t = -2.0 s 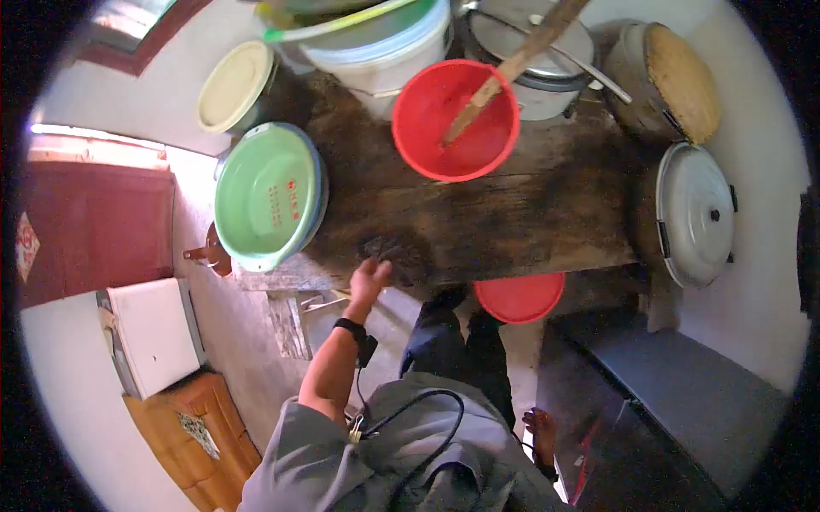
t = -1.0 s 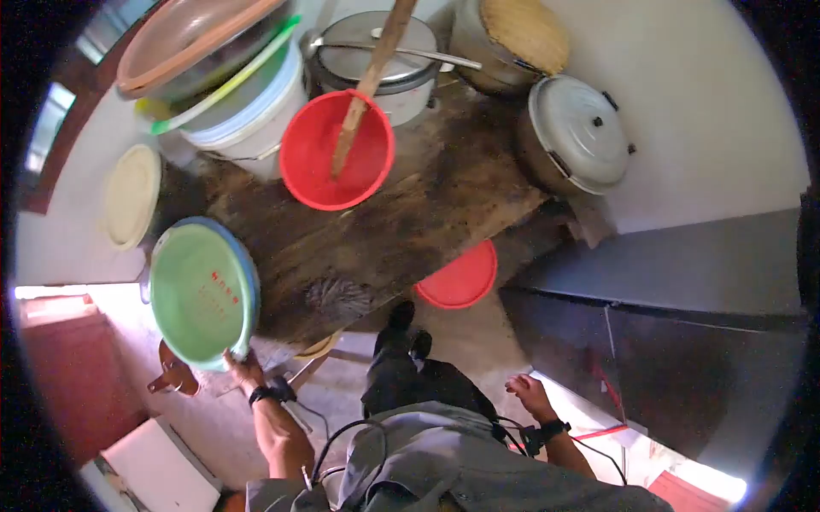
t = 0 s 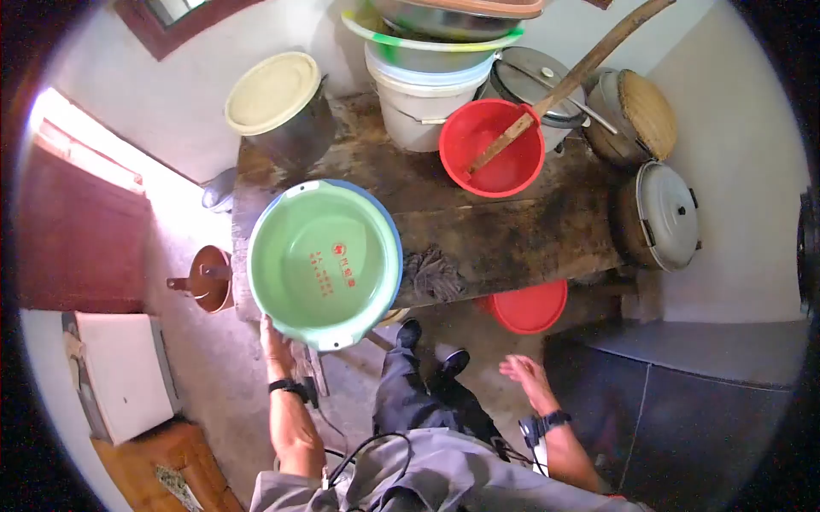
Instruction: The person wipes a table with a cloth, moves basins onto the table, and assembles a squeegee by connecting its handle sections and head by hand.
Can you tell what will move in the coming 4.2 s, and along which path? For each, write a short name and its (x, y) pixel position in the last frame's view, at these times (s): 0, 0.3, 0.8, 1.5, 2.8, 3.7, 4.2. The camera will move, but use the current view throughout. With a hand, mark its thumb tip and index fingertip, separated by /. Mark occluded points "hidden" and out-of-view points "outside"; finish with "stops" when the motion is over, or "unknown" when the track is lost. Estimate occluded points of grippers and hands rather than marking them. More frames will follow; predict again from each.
dark gray cloth: (432, 273) (432, 273) (432, 273) (432, 273) (426, 272) (357, 252) (472, 261)
stacked green and blue basins: (324, 264) (326, 260) (330, 256) (555, 287) (592, 225) stops
left hand: (261, 317)/(272, 311) (259, 282)/(271, 279) (258, 288)/(267, 287) (509, 273)/(504, 268) (449, 288)/(450, 264) (381, 261)/(364, 241) (487, 290)/(496, 271)
right hand: (512, 360)/(506, 359) (407, 273)/(422, 264) (383, 253)/(382, 255) (607, 320)/(593, 318) (530, 364)/(522, 371) (452, 399)/(446, 401) (453, 425)/(454, 423)

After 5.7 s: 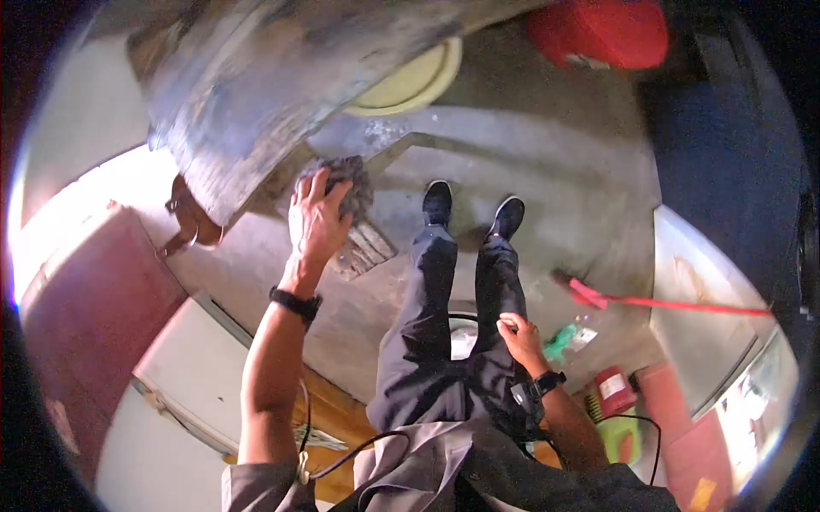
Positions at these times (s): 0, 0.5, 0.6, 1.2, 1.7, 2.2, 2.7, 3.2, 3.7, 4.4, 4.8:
dark gray cloth: (333, 187) (374, 141) (392, 141) (334, 214) (390, 180) (405, 182) (405, 156) (384, 183) (425, 220) (276, 168) (339, 166)
left hand: (345, 216)/(347, 181) (402, 150)/(408, 144) (409, 149)/(414, 143) (340, 231)/(340, 220) (384, 199)/(384, 196) (411, 192)/(415, 193) (408, 163)/(413, 161) (390, 209)/(397, 200) (413, 256)/(414, 232) (247, 178)/(249, 151) (319, 186)/(317, 152)
right hand: (499, 323)/(503, 317) (515, 314)/(518, 310) (516, 314)/(519, 309) (520, 309)/(521, 306) (511, 311)/(512, 306) (508, 299)/(510, 295) (514, 299)/(514, 297) (513, 300)/(512, 298) (489, 318)/(488, 314) (543, 367)/(536, 360) (527, 404)/(517, 400)

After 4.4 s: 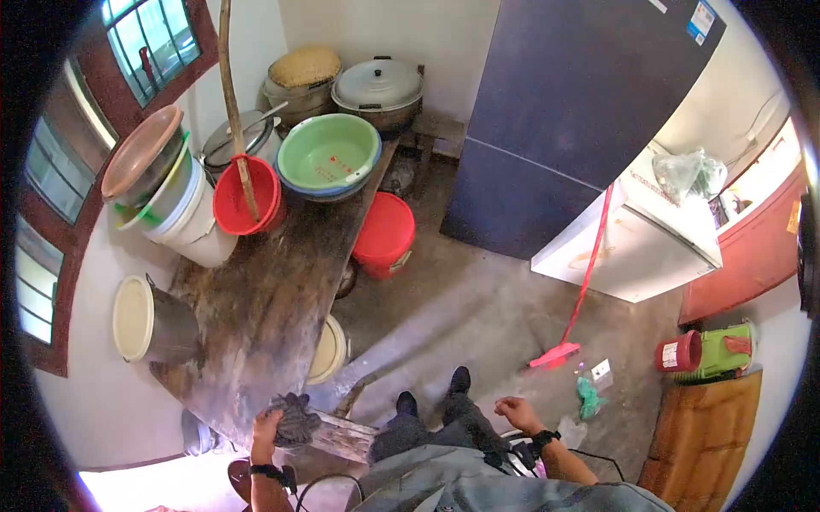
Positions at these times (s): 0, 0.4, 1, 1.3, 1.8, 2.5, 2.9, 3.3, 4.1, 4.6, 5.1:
dark gray cloth: (293, 419) (323, 403) hidden hidden hidden (274, 376) stops
red long-handled broom: (588, 275) (588, 275) (588, 275) (588, 275) (594, 279) (602, 286) (545, 247) (475, 233) (465, 167) (443, 140) (439, 136)
left hand: (282, 411)/(276, 407) (313, 402)/(306, 393) (312, 339)/(307, 331) (412, 302)/(407, 298) unknown
right hand: (496, 405)/(496, 408) (528, 432)/(525, 438) (545, 344)/(545, 347) (574, 275)/(574, 278) unknown

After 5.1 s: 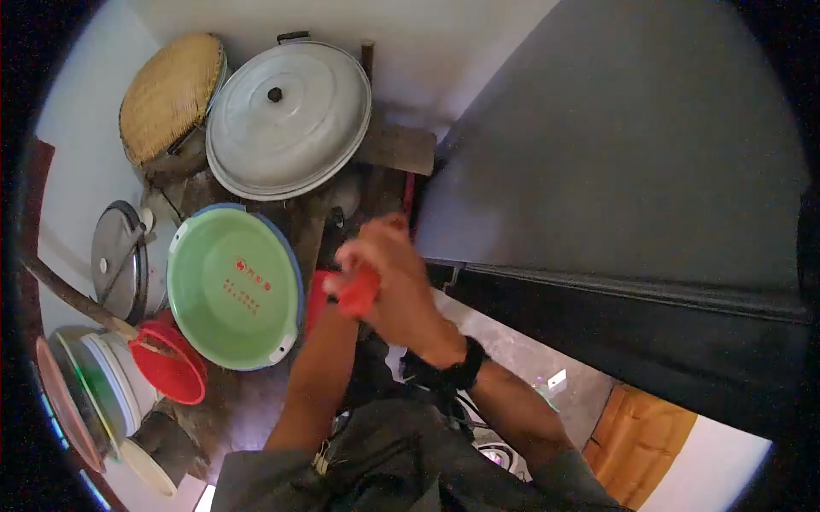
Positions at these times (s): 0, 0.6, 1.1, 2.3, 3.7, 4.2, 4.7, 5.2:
red long-handled broom: (395, 233) (383, 269) (388, 281) (391, 346) (398, 287) (395, 283) (399, 289) (393, 283)
left hand: (402, 238)/(398, 227) (397, 264)/(398, 249) (394, 294)/(395, 278) (403, 439)/(402, 442) (390, 372)/(384, 371) (383, 372)/(383, 375) (388, 385)/(385, 388) (385, 373)/(383, 376)
right hand: (334, 290)/(348, 255) (326, 387)/(340, 358) (356, 410)/(369, 399) (469, 419)/(469, 406) (443, 402)/(445, 397) stops

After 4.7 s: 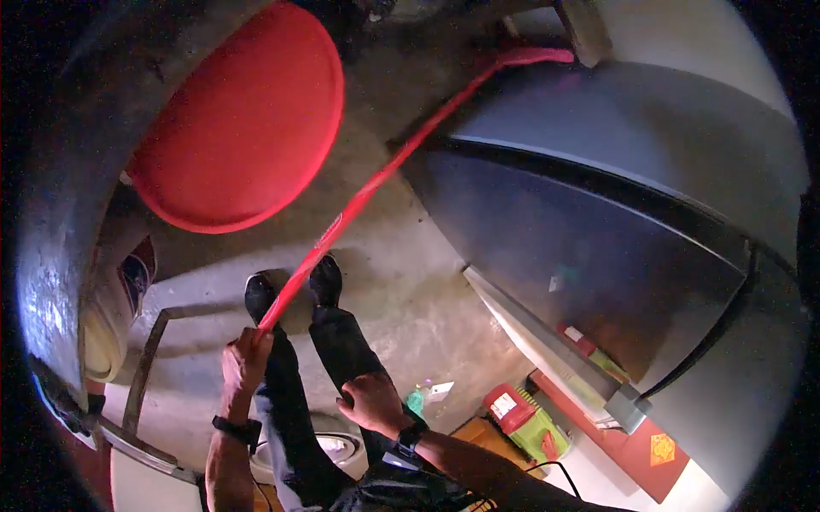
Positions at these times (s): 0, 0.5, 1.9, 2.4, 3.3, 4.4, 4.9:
red long-handled broom: (383, 174) (379, 159) (250, 348) (708, 324) hidden (303, 501) outside
left hand: (271, 333)/(260, 333) (273, 306)/(266, 308) outside outside unknown
right hand: (342, 400)/(350, 393) (342, 399)/(351, 392) outside unknown

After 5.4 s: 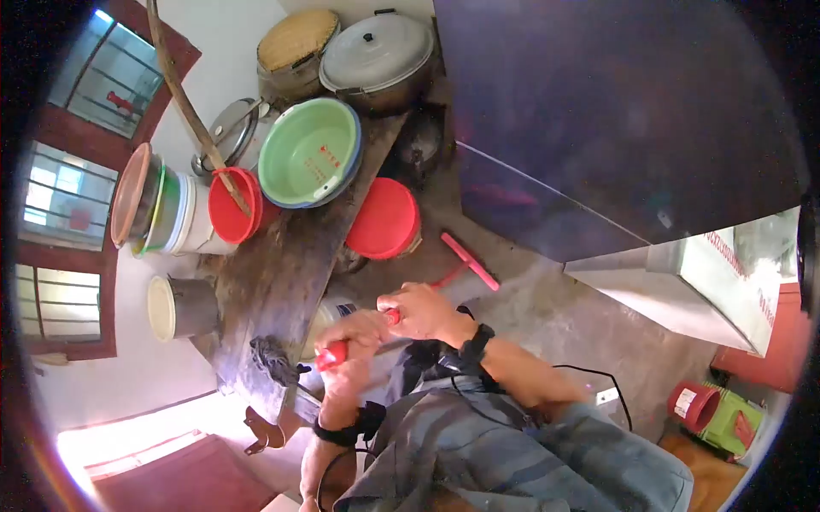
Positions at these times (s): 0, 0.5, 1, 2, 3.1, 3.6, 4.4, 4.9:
red long-handled broom: (404, 307) (411, 298) (356, 372) (411, 385) (328, 330) (321, 332) (349, 366) (450, 418)
left hand: (376, 333)/(375, 337) (387, 346)/(384, 355) (334, 404)/(330, 408) (433, 391)/(420, 368) (353, 303)/(351, 310) (367, 317)/(364, 315) (389, 361)/(382, 354) (475, 400)/(471, 393)
right hand: (383, 326)/(390, 314) (385, 313)/(399, 309) (352, 381)/(359, 373) (439, 403)/(439, 406) (292, 323)/(321, 336) (270, 310)/(297, 330) (335, 430)/(347, 436) (443, 474)/(455, 485)

